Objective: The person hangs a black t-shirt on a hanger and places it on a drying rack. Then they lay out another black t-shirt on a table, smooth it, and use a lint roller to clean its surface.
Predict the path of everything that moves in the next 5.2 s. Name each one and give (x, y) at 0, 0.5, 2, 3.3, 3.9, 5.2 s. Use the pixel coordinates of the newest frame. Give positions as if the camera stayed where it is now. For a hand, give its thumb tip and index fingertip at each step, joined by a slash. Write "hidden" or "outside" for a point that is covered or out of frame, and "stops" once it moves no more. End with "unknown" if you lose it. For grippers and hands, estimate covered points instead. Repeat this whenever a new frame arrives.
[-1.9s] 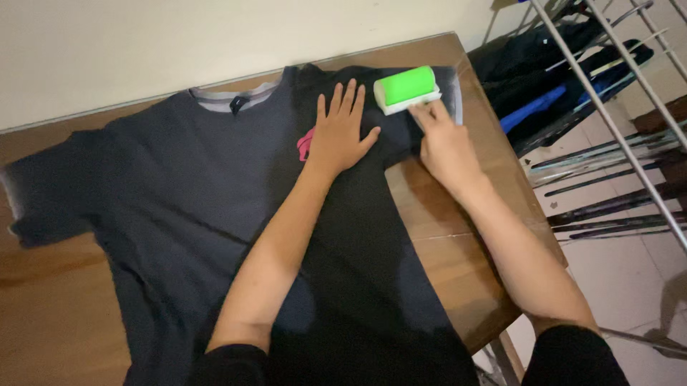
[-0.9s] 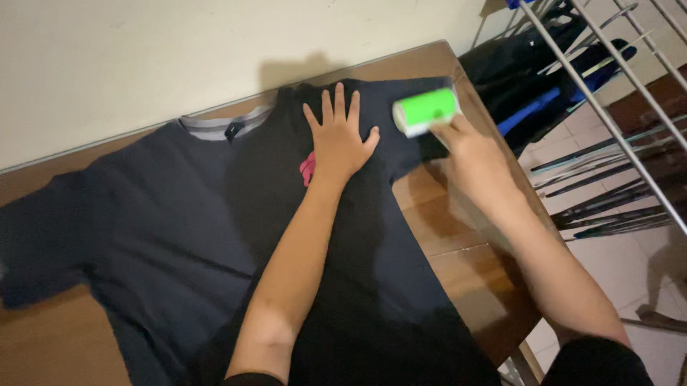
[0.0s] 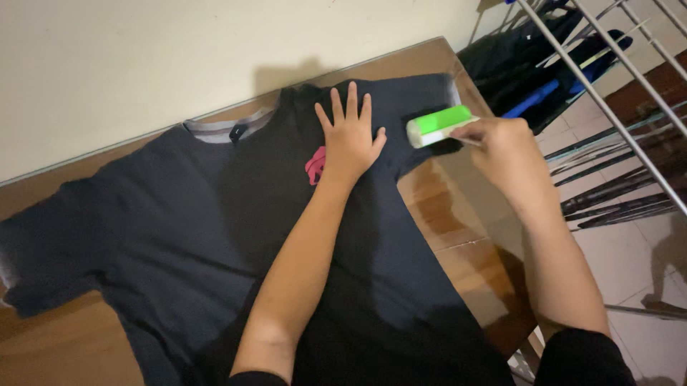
green and white lint roller: (440, 127) (436, 139) (423, 137) (447, 134) (419, 107) (438, 147)
left hand: (383, 131)/(365, 95) (374, 126)/(354, 92) (379, 129)/(371, 96) (391, 142)/(364, 95) (374, 121)/(355, 89) (381, 125)/(362, 92)
right hand: (478, 151)/(456, 131) (478, 155)/(454, 140) (457, 165)/(431, 149) (482, 164)/(458, 140) (458, 147)/(427, 122) (486, 177)/(445, 151)

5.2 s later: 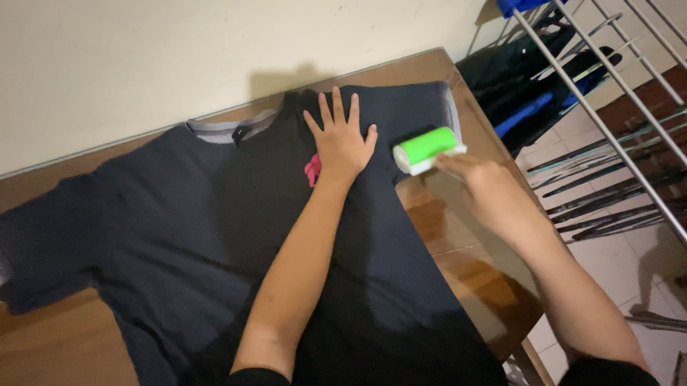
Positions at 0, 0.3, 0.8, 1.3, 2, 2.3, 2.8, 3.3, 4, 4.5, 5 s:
green and white lint roller: (427, 150) (396, 93) (436, 154) (427, 104) (434, 85) (451, 123) (450, 142) (426, 105) (403, 94) stops
left hand: (372, 129)/(353, 97) (370, 128)/(351, 95) (384, 137)/(370, 100) (395, 152)/(375, 106) (404, 160)/(376, 106) (407, 164)/(376, 105) (387, 138)/(377, 103) (392, 143)/(379, 108) (397, 144)/(387, 98) (413, 150)/(408, 124) (414, 174)/(422, 163)
right hand: (473, 180)/(434, 155) (427, 123)/(401, 103) (478, 188)/(442, 159) (449, 141)/(424, 116) (448, 117)/(427, 97) (483, 165)/(452, 133) (489, 180)/(450, 153) (444, 150)/(423, 123) (453, 149)/(454, 133) (471, 128)/(471, 124) (456, 156)/(446, 140)

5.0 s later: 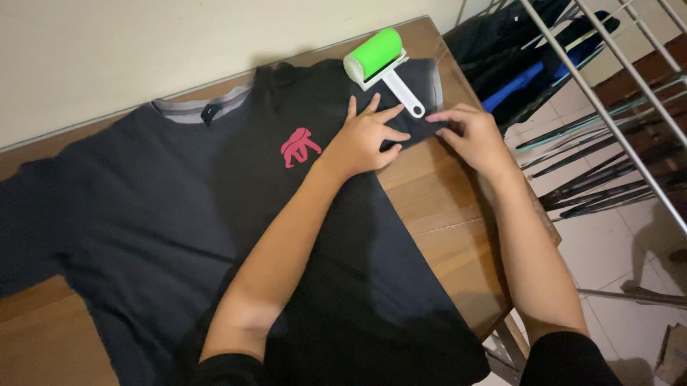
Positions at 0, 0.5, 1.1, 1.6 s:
left hand: (397, 152)/(406, 142) (390, 131)/(385, 117) (396, 142)/(371, 92) (357, 104)/(340, 71)
right hand: (440, 135)/(430, 118) (430, 121)/(426, 110) (431, 144)/(425, 120) (407, 90)/(403, 58)

